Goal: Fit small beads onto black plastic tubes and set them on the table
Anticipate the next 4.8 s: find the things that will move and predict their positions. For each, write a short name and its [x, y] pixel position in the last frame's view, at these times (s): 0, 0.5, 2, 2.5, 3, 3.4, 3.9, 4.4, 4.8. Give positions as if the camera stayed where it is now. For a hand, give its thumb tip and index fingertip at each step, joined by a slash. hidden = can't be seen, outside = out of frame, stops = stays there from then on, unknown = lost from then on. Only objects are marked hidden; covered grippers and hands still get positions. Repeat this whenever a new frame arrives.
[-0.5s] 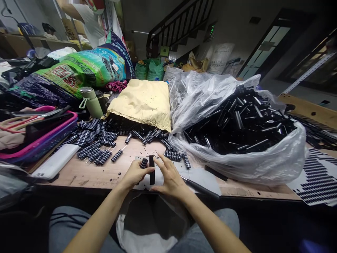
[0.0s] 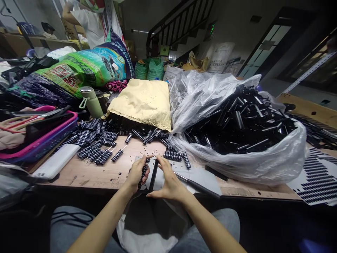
small mallet with yellow-green tip: [189, 182] [189, 182] [175, 176] [172, 174] [184, 176] stops
black beaded roller: [143, 174] [148, 178] [152, 175] [157, 189] hidden hidden hidden hidden hidden
black plastic holder: [153, 176] [151, 177] [152, 173] [158, 188] hidden hidden hidden hidden hidden
black beaded roller: [147, 138] [147, 138] [147, 138] [147, 138] [149, 138] [149, 160] [141, 164] [143, 173] [144, 174]
left hand: [147, 156]/[152, 157] [152, 158]/[155, 164] [160, 187]/[159, 172] [158, 181]/[162, 175] [148, 142]/[148, 139] [155, 160]/[154, 161] [151, 158]/[146, 162] [149, 155]/[152, 156] [149, 155]/[153, 161]
right hand: [149, 198]/[156, 157] [148, 196]/[150, 160] [170, 175]/[170, 184] [170, 171]/[173, 178] [188, 144]/[189, 145] [189, 134]/[189, 137] [147, 186]/[146, 159] [146, 190]/[154, 153] [146, 190]/[149, 155]

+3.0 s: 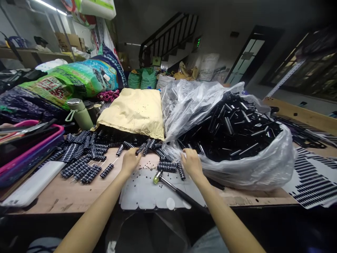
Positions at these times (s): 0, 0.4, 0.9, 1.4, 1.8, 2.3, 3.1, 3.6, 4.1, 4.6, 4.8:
small mallet with yellow-green tip: [179, 192] [179, 192] [179, 192] [179, 192] [179, 192] [179, 192] [184, 189] [161, 212] [177, 193] [178, 190] [179, 190]
black beaded roller: [140, 150] [139, 175] [130, 180] [131, 191] [131, 193] [139, 190] [148, 187] [143, 193] [152, 203] hidden hidden
black plastic holder: hidden hidden [141, 186] [141, 187] [138, 189] [145, 186] [150, 185] [144, 191] [154, 199] hidden hidden
left hand: [139, 154]/[139, 150] [146, 174]/[145, 175] [142, 172]/[137, 177] [139, 169]/[143, 169] [139, 169]/[144, 175] [144, 191]/[148, 175] [144, 190]/[152, 183] [159, 205]/[155, 184] [151, 194]/[154, 183] [120, 150]/[121, 143] [121, 165]/[125, 154]
right hand: [180, 153]/[182, 154] [181, 143]/[181, 146] [138, 206]/[136, 173] [137, 211]/[144, 167] [136, 210]/[139, 170] [149, 190]/[145, 173] [181, 194]/[181, 200] [161, 213]/[161, 219] [176, 193]/[181, 200] [177, 192]/[183, 195] [177, 191]/[184, 194]

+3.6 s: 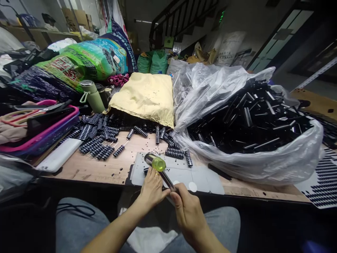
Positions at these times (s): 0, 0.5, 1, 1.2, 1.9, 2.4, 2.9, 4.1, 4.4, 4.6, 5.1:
small mallet with yellow-green tip: [174, 190] [186, 176] [186, 174] stops
black beaded roller: [152, 173] [161, 182] hidden hidden hidden hidden hidden hidden hidden hidden hidden
black plastic holder: [152, 171] [162, 180] hidden hidden hidden hidden hidden hidden hidden hidden hidden
black beaded roller: [141, 131] [141, 131] [141, 131] [141, 131] [143, 129] [149, 157] [144, 161] [153, 179] [155, 180] [155, 179] [158, 172]
black plastic holder: hidden hidden hidden hidden hidden hidden [174, 146] [158, 179] [159, 178] [158, 178] [159, 170]
left hand: [166, 184]/[163, 166] [160, 174]/[162, 165] [130, 134]/[131, 127] [132, 147]/[136, 137] [144, 133]/[149, 133] [154, 152]/[153, 156] [154, 161]/[151, 158] [157, 163]/[160, 163] [160, 162]/[162, 165] [160, 165]/[163, 165] [153, 174]/[162, 169]
right hand: [171, 191]/[169, 196] [183, 176]/[187, 183] [184, 176]/[190, 179] [184, 175]/[190, 179] [191, 154]/[192, 154] [196, 138]/[196, 139] [177, 146]/[175, 148] [152, 204]/[159, 160] [154, 199]/[160, 160] [155, 193]/[161, 159] [185, 174]/[188, 176]

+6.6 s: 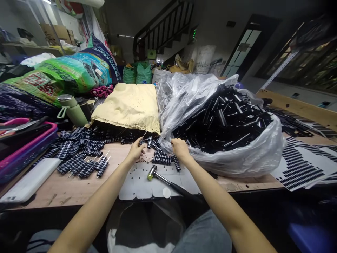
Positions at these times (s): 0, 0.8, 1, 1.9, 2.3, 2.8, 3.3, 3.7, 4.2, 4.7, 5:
small mallet with yellow-green tip: [173, 186] [173, 186] [173, 186] [167, 182] [155, 184] [153, 179] [167, 198] stops
black beaded roller: [141, 143] [134, 180] [138, 183] [143, 183] [142, 180] [152, 199] hidden hidden hidden hidden hidden
black plastic holder: hidden [143, 180] [142, 181] [146, 180] [143, 178] [152, 198] hidden hidden hidden hidden hidden
black beaded roller: hidden [143, 150] [143, 150] [143, 150] [143, 150] [143, 150] [145, 151] [149, 158] [139, 180] [140, 188] [140, 189]
black plastic holder: hidden hidden hidden hidden hidden hidden hidden [160, 154] [153, 180] [145, 190] [143, 188]
left hand: [146, 144]/[143, 138] [138, 163]/[143, 162] [140, 164]/[144, 165] [138, 186]/[148, 179] [146, 189]/[150, 176] [147, 183]/[151, 179] [148, 154]/[148, 152] [156, 159]/[154, 159] [142, 166]/[146, 166] [142, 171]/[146, 167] [144, 171]/[146, 170]
right hand: [171, 142]/[170, 144] [140, 204]/[144, 159] [139, 206]/[143, 161] [172, 178]/[174, 185] [162, 182]/[164, 190] [160, 178]/[164, 184] [180, 137]/[183, 133] [166, 144]/[163, 147] [149, 203]/[151, 160] [142, 220]/[146, 167] [140, 212]/[142, 168]

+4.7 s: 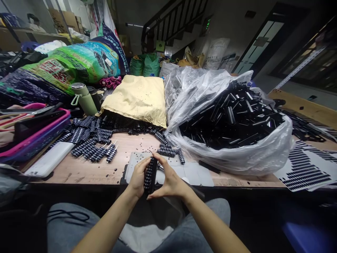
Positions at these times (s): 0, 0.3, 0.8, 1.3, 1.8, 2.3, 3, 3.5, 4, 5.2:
small mallet with yellow-green tip: [184, 183] [184, 183] [176, 179] [170, 174] [153, 168] [158, 165] [176, 174] stops
black beaded roller: [148, 174] [148, 175] [144, 168] [150, 170] [144, 166] hidden hidden hidden hidden hidden
black plastic holder: [153, 175] [151, 174] [145, 166] [152, 168] [144, 165] hidden hidden hidden hidden hidden
black beaded roller: hidden hidden hidden hidden hidden hidden hidden [135, 161] [143, 158] [121, 161]
black plastic holder: hidden hidden hidden hidden hidden hidden hidden hidden [161, 148] [140, 140]
left hand: [151, 159]/[154, 156] [152, 159]/[154, 159] [142, 173]/[148, 164] [151, 175]/[156, 166] [159, 177]/[156, 162] [153, 169]/[156, 164] [128, 137]/[128, 137] [128, 171]/[128, 166] [149, 156]/[150, 153] [124, 160]/[124, 155]
right hand: [150, 200]/[155, 155] [147, 194]/[151, 156] [158, 175]/[160, 165] [168, 171]/[170, 180] [152, 166]/[151, 174] [156, 162]/[158, 172] [180, 148]/[182, 149] [198, 140]/[198, 140] [168, 141]/[168, 144] [136, 141]/[133, 140]

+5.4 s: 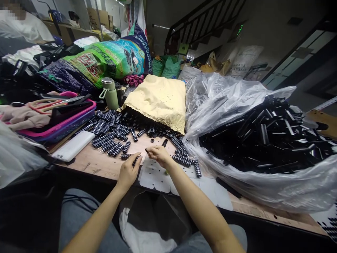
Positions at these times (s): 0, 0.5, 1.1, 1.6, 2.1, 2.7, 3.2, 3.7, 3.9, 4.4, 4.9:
black beaded roller: [135, 162] [147, 165] [155, 170] [143, 166] [150, 169] [157, 169] [159, 174] [160, 180] [161, 180] stops
black plastic holder: hidden hidden hidden hidden hidden [167, 156] [169, 175] [168, 182] stops
left hand: [141, 159]/[142, 154] [151, 165]/[152, 156] [158, 171]/[160, 163] [145, 157]/[146, 156] [153, 168]/[154, 162] [160, 169]/[160, 159] [164, 176]/[164, 170] [165, 165]/[167, 162] [166, 165]/[168, 163] [168, 167]/[167, 163] [168, 167]/[166, 164]
right hand: [148, 149]/[147, 151] [152, 157]/[153, 160] [163, 164]/[163, 160] [148, 141]/[149, 137] [155, 165]/[154, 162] [164, 170]/[160, 164] [169, 174]/[167, 173] [163, 202]/[171, 160] [161, 203]/[169, 162] stops

